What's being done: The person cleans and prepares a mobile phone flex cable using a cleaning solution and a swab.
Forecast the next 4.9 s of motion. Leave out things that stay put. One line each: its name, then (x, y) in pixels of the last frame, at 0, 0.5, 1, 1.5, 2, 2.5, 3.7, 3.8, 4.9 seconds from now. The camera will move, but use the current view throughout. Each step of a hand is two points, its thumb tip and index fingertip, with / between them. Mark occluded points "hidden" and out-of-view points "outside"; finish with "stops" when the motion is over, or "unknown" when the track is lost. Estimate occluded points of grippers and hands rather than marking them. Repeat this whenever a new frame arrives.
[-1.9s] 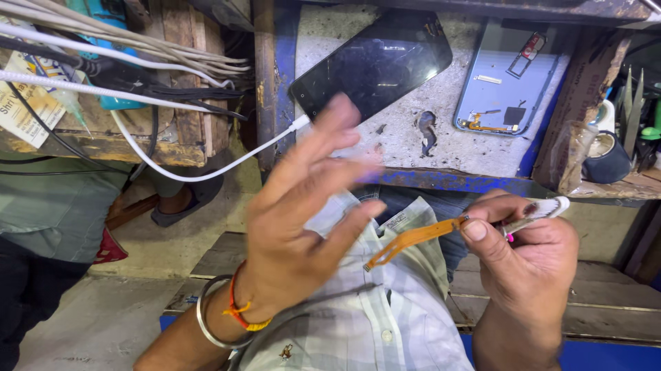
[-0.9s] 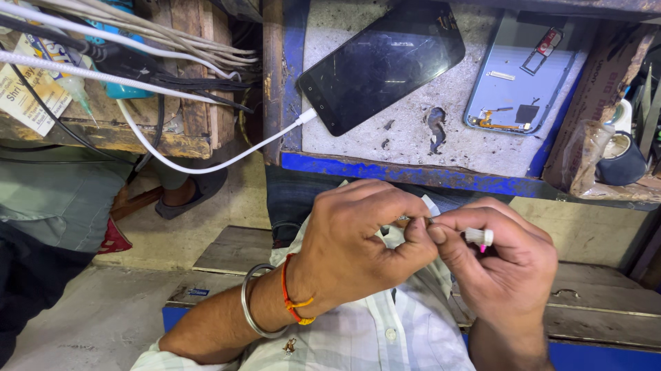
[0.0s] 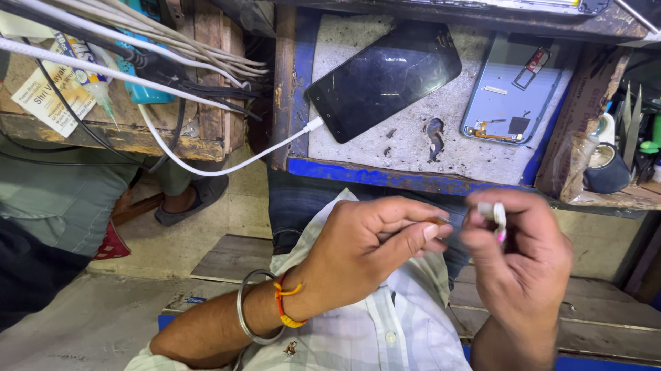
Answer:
orange flex cable: (434, 222) (436, 217) (423, 239) (408, 263) (425, 238) (419, 247) (367, 253) (357, 262) (392, 226)
pink and white toothbrush: (498, 225) (501, 235) (479, 233) (527, 217) (523, 224) (507, 222) (446, 289) (454, 311) (437, 269)
left hand: (430, 233)/(444, 215) (431, 227)/(449, 211) (433, 237)/(454, 218) (433, 228)/(451, 209) (437, 224)/(454, 195) (430, 222)/(452, 192) (363, 226)/(380, 174) (349, 233)/(367, 182) (393, 198)/(402, 162)
right hand: (474, 224)/(480, 206) (461, 234)/(475, 220) (445, 240)/(456, 222) (524, 220)/(538, 211) (517, 222)/(534, 206) (511, 232)/(516, 220) (428, 304)/(429, 278) (399, 311)/(418, 289) (392, 249)/(405, 240)

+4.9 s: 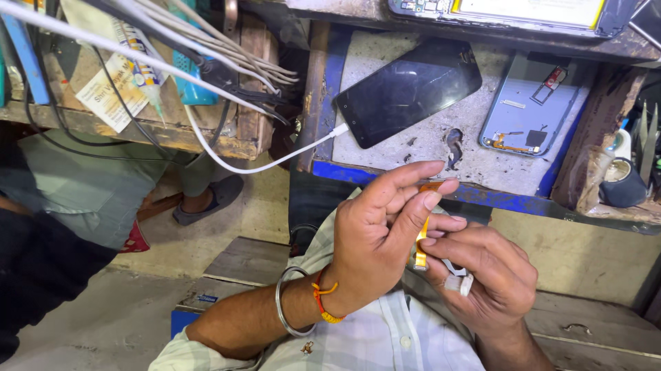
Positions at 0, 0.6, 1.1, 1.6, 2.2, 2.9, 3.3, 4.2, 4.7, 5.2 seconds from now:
orange flex cable: (423, 228) (429, 261) (417, 276) (401, 277) (379, 238) (402, 201) (388, 177) (383, 213) (429, 206) (428, 206)
pink and white toothbrush: (460, 276) (485, 326) (473, 334) (461, 330) (587, 197) (636, 181) stops
clear plastic bottle: hidden hidden hidden hidden hidden outside outside (543, 300) (446, 245) (443, 245)
left hand: (428, 201)/(436, 168) (433, 227)/(446, 191) (421, 250)/(436, 211) (404, 253)/(417, 219) (397, 209)/(403, 200) (432, 179)/(440, 169) (411, 151)/(417, 143) (420, 189)/(420, 198) (421, 204)/(419, 216) (423, 205)/(418, 217)
right hand: (421, 252)/(435, 243) (433, 291)/(444, 276) (421, 302)/(431, 288) (406, 295)/(418, 289) (614, 225)/(657, 200) outside outside (559, 320)/(620, 226) (428, 261)/(446, 205) (423, 259)/(443, 203)

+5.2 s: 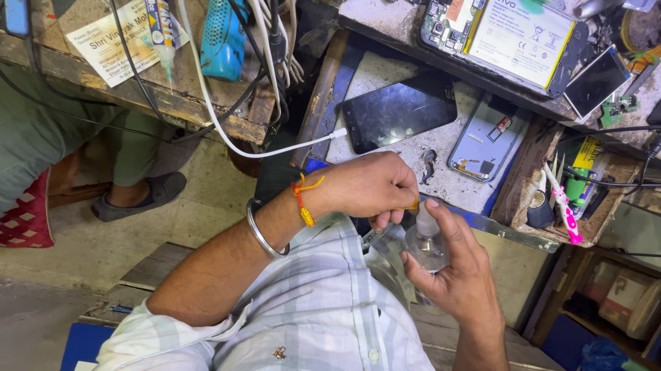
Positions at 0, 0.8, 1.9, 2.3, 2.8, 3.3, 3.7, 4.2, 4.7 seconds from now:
orange flex cable: (414, 204) (417, 207) (425, 190) (395, 201) (422, 258) (438, 299) (443, 309) (450, 311) (448, 317)
pink and white toothbrush: (562, 203) (562, 203) (562, 203) (575, 179) (481, 253) (477, 265) (502, 264) (490, 265) (503, 274)
clear plastic bottle: (427, 240) (504, 273) hidden hidden hidden hidden hidden hidden hidden
left hand: (411, 202)/(404, 215) (415, 205)/(412, 217) (422, 186)/(423, 194) (420, 178)/(426, 178) (431, 235)/(444, 213) (445, 270)/(461, 243) (453, 282)/(467, 252) (456, 285)/(474, 255) (457, 291)/(476, 263)
right hand: (405, 255)/(430, 201) (489, 270)/(575, 231) outside (591, 188)/(608, 176) (486, 255)/(490, 244) (490, 276)/(487, 262) (503, 280)/(496, 273) (510, 292)/(503, 276) (517, 296)/(507, 276)

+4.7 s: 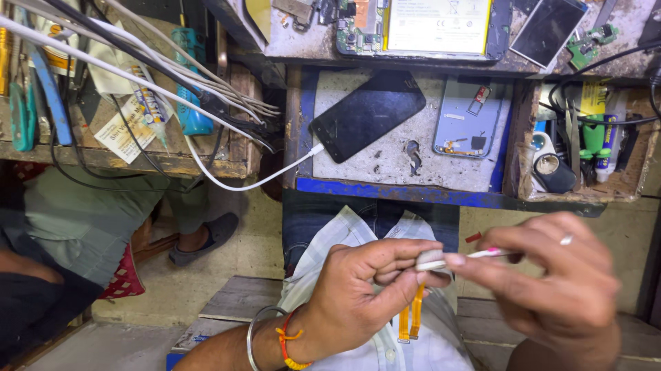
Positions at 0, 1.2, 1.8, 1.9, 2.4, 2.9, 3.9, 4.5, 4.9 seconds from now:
pink and white toothbrush: (490, 253) (470, 256) (477, 251) (486, 250) (481, 254) (479, 260) (466, 263) (478, 256) (474, 258)
left hand: (420, 275)/(436, 244) (420, 276)/(434, 240) (421, 279)/(436, 235) (421, 281)/(437, 236) (424, 284)/(441, 245) (420, 276)/(434, 231) (414, 281)/(429, 228) (413, 276)/(428, 218) (413, 277)/(426, 218)
right hand: (483, 270)/(455, 250) (451, 272)/(441, 255) (442, 265)/(437, 255) (449, 267)/(441, 254) (450, 269)/(446, 257) (451, 275)/(446, 260) (443, 283)/(436, 261) (441, 272)/(439, 258) (440, 270)/(434, 254)

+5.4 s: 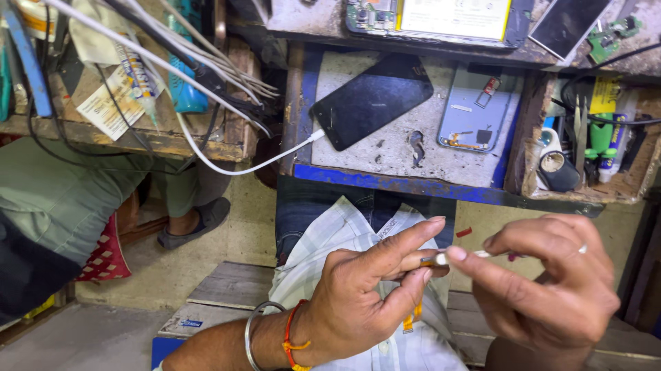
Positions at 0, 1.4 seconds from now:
pink and white toothbrush: (500, 254) (481, 248)

